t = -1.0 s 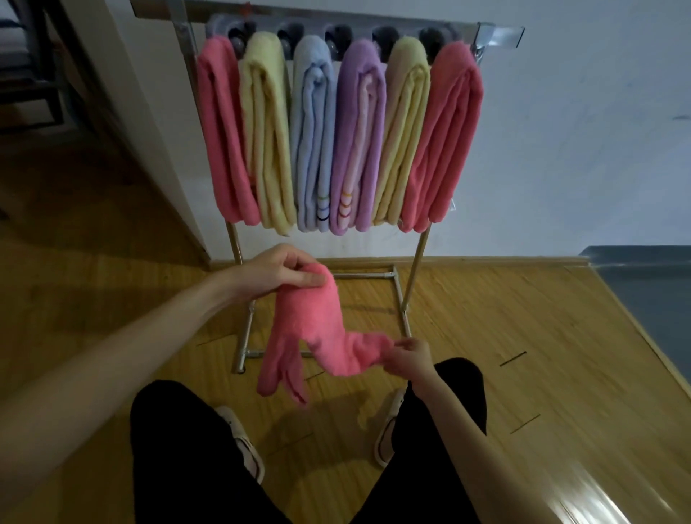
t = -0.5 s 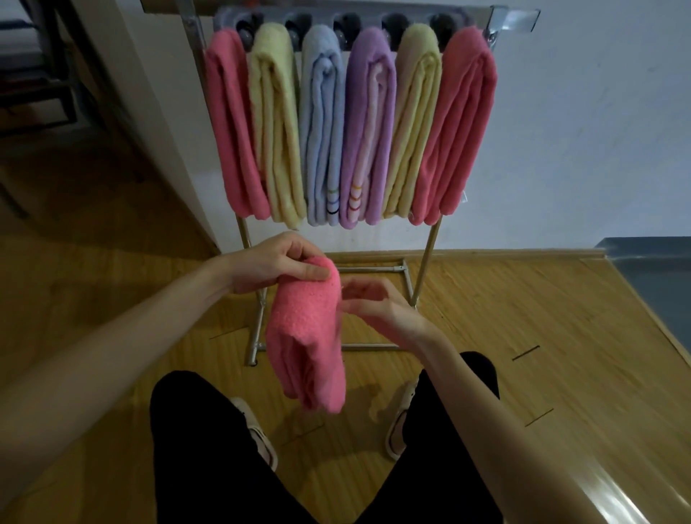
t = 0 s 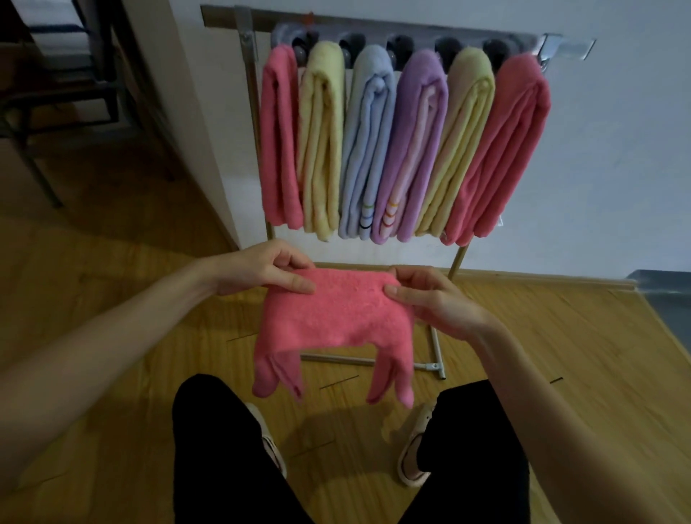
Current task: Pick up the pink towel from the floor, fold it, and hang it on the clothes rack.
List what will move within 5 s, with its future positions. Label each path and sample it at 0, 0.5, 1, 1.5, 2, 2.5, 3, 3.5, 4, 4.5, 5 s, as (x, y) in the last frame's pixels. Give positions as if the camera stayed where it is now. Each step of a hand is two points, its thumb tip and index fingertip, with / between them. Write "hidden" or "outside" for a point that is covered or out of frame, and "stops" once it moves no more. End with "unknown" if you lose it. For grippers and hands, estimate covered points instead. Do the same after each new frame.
pink towel: (335, 311) (314, 303) (302, 204) (257, 37) (270, 13) (276, 97) (286, 125) (293, 133) (298, 138) (274, 139) (272, 126)
left hand: (316, 292)/(320, 294) (280, 266)/(285, 275) (254, 206)/(272, 208) (197, 31)/(228, 20) (230, 48)/(253, 9) (238, 94)/(264, 53) (259, 138)/(255, 86) (230, 142)/(222, 144) (301, 153)/(281, 143) (241, 138)/(229, 130) (241, 133)/(232, 122)
right hand: (384, 290)/(371, 294) (385, 308)/(352, 293) (359, 200)/(333, 196) (319, 21)/(293, 15) (295, 41)/(299, 25) (307, 101)/(300, 75) (320, 133)/(302, 96) (316, 135)/(302, 104) (309, 137)/(299, 111) (278, 157)/(281, 159) (294, 158)/(291, 160)

